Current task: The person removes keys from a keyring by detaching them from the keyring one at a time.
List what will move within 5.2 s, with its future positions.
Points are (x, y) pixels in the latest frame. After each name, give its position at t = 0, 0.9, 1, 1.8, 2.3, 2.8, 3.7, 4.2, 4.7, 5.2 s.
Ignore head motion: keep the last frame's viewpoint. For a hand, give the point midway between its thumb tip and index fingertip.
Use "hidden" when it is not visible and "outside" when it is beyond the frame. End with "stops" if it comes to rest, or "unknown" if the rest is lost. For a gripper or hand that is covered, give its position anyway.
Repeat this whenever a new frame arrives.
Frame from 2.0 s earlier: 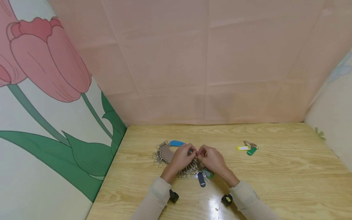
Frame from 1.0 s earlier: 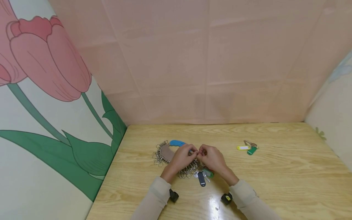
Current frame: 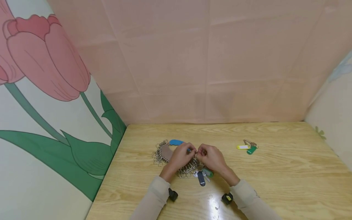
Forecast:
key with red tag: hidden (202, 153) (202, 153) (202, 154) (206, 153) (209, 152) (217, 150) (221, 148) (225, 147) (231, 147)
left hand: (203, 151) (201, 152) (200, 152) (200, 151) (199, 151) (198, 152) (197, 153) (196, 153) stops
right hand: (205, 156) (207, 155) (208, 154) (211, 151) (214, 150) (218, 149) (227, 146) (231, 145) (236, 144) (241, 143)

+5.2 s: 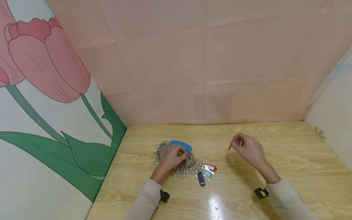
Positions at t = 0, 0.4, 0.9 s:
key with red tag: (230, 147) (233, 146) (238, 147)
right hand: (240, 143) (244, 142) (248, 143)

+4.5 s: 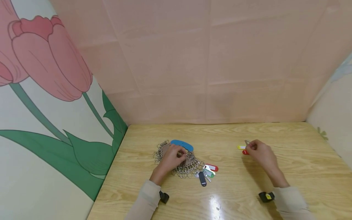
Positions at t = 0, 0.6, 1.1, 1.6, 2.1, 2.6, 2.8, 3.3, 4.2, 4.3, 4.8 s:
left hand: (193, 155) (198, 155) (204, 156) (208, 160) (210, 162) (210, 165) (210, 165) (210, 164) (209, 163) (209, 163) (211, 160)
right hand: (255, 148) (243, 150) (234, 153) (223, 159) (216, 163) (212, 166) (212, 166) (212, 167) (212, 164) (212, 164) (212, 161)

